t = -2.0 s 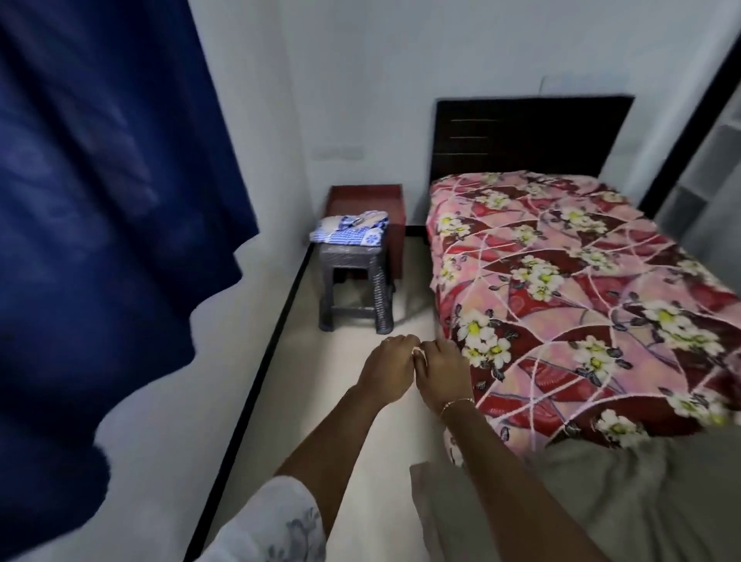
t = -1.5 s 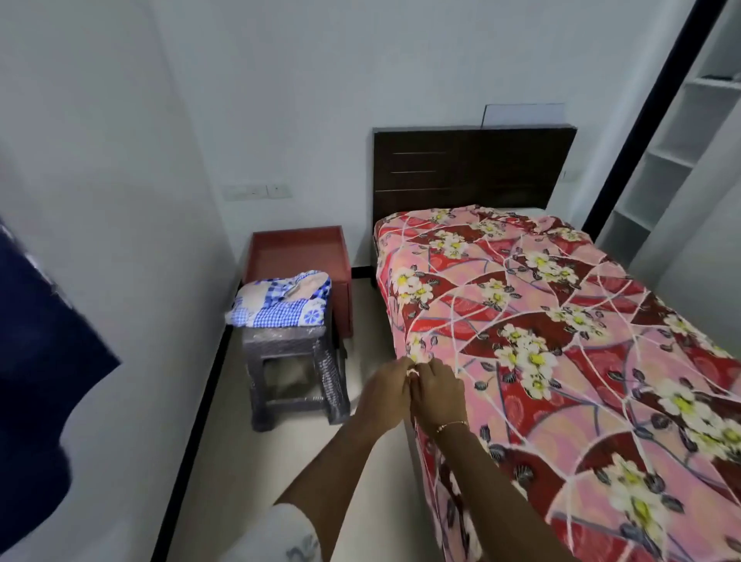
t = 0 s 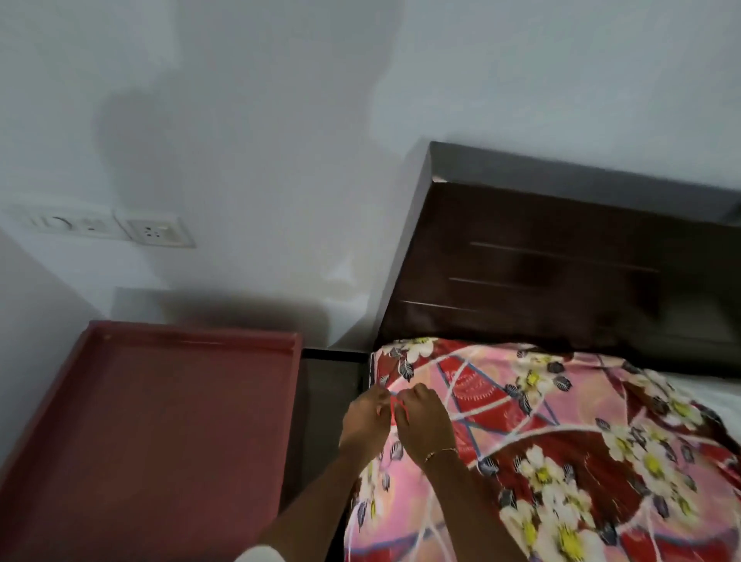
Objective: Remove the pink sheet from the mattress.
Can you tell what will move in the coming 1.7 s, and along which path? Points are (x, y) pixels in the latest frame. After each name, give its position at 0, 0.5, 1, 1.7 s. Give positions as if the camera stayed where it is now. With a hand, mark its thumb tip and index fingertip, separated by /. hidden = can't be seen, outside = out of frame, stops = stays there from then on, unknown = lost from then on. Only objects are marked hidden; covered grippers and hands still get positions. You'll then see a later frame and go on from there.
pink floral bedsheet: (538, 458) (467, 392) (469, 391) (464, 387)
left hand: (384, 402)/(391, 400) (364, 355)/(375, 366) (374, 366)/(376, 372) (370, 355)/(379, 356)
right hand: (394, 394)/(397, 400) (383, 361)/(383, 357) (379, 347)/(380, 358) (377, 339)/(381, 346)

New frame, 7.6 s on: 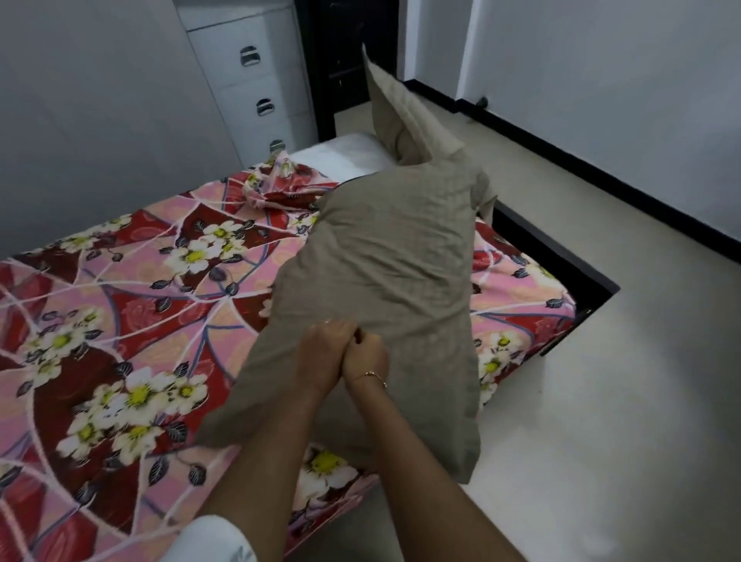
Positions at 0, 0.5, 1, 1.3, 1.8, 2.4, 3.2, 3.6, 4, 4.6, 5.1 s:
pink floral bedsheet: (150, 348) (150, 348) (503, 281) (495, 267) (504, 258) (511, 271) (490, 283) (171, 281) stops
khaki pillow: (376, 301) (376, 301) (376, 301) (376, 301) (376, 301) (376, 301) (376, 301) (376, 301) (388, 287) (380, 300) (431, 244)

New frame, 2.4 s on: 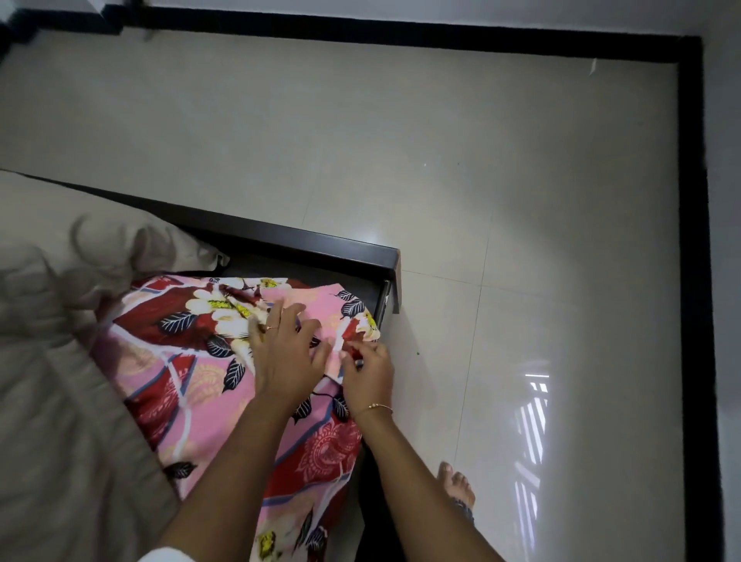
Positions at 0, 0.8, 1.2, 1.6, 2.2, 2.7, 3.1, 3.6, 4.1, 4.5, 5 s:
pink floral bedsheet: (220, 388) (207, 430) outside stops
khaki pillow: (64, 429) (64, 429) (64, 429) (143, 500) (145, 535) (64, 561) (130, 325) (299, 208) (296, 239) (314, 252) (274, 311)
left hand: (323, 341)/(315, 341) (193, 497)/(193, 479) (94, 517)/(106, 503) outside outside unknown
right hand: (345, 350)/(345, 340) (220, 490)/(219, 469) (111, 486)/(130, 478) outside/(114, 495) outside outside outside (312, 41)/(331, 58) (201, 264)/(254, 245) (241, 284)/(257, 285) (220, 394)/(221, 375)

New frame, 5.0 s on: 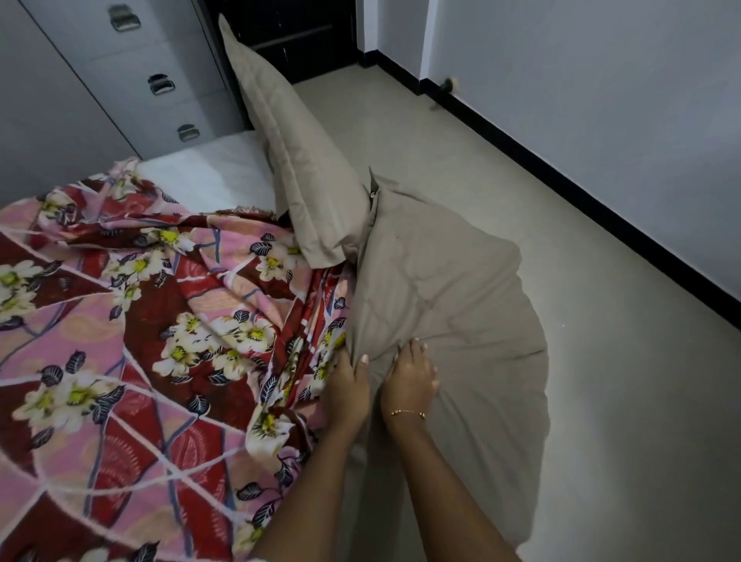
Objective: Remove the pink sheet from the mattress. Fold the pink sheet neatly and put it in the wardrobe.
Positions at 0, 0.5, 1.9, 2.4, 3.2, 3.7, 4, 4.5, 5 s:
pink floral bedsheet: (150, 371) (96, 400) outside hidden outside outside outside outside outside
khaki pillow: (440, 353) (428, 385) (366, 265) stops
left hand: (362, 353)/(350, 348) (287, 423)/(277, 386) outside unknown
right hand: (388, 373)/(391, 362) (330, 413)/(337, 386) outside unknown

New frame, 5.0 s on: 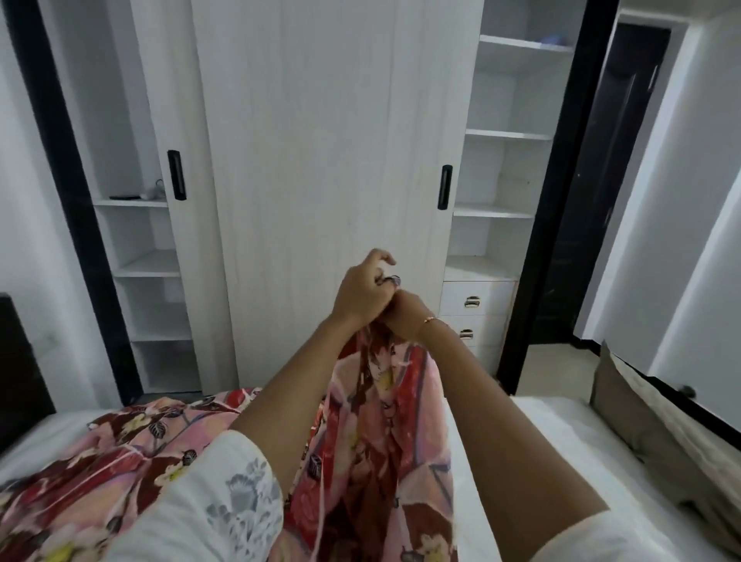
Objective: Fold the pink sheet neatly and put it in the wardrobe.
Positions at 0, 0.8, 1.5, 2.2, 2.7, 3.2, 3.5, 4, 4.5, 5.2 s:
pink floral bedsheet: (370, 452) (367, 449) (343, 450) (403, 429) (411, 445) (427, 455) (459, 458) (578, 476) (617, 454) (616, 520)
left hand: (388, 279)/(392, 264) (331, 353)/(324, 358) (299, 349)/(306, 339) (324, 343)/(306, 338) (447, 315)/(448, 299) (453, 310)/(452, 310) (497, 308)/(522, 317) (625, 341)/(627, 343) (665, 239)/(689, 243) (687, 368)/(685, 350)
right hand: (376, 315)/(378, 301) (416, 246)/(405, 243) (417, 271)/(400, 269) (537, 256)/(513, 267) (455, 276)/(457, 259) (460, 294)/(465, 286) (519, 301)/(508, 306) (628, 306)/(617, 304) (701, 354)/(691, 367) (687, 364)/(686, 380)

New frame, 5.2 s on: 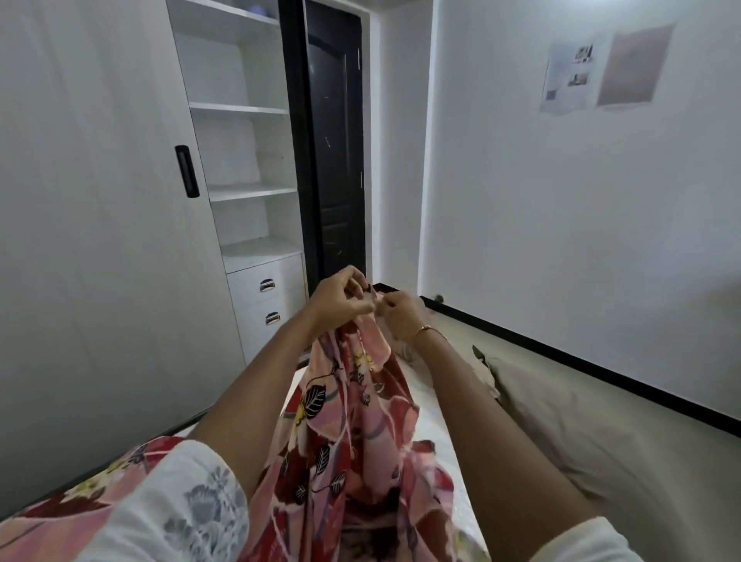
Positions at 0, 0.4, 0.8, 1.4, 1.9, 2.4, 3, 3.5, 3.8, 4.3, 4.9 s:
pink floral bedsheet: (353, 452) (332, 456) (343, 458) (389, 398) (358, 428) (339, 457) (346, 445) (351, 479) (365, 493) (368, 485) (385, 445)
left hand: (373, 305)/(370, 291) (349, 320)/(347, 303) (282, 362)/(283, 360) (338, 274)/(344, 259) (288, 307)/(290, 297) (321, 279)/(327, 281) (288, 370)/(282, 331) (336, 376)/(337, 362) (349, 375)/(360, 378) (378, 404)/(369, 397) (414, 361)/(382, 354)
right hand: (378, 301)/(378, 314) (371, 306)/(360, 314) (455, 299)/(444, 289) (472, 270)/(467, 268) (419, 300)/(418, 308) (337, 305)/(333, 303) (388, 291)/(383, 269) (429, 431)/(430, 410) (453, 493)/(443, 484) (460, 481)/(456, 477) (396, 330)/(389, 325)

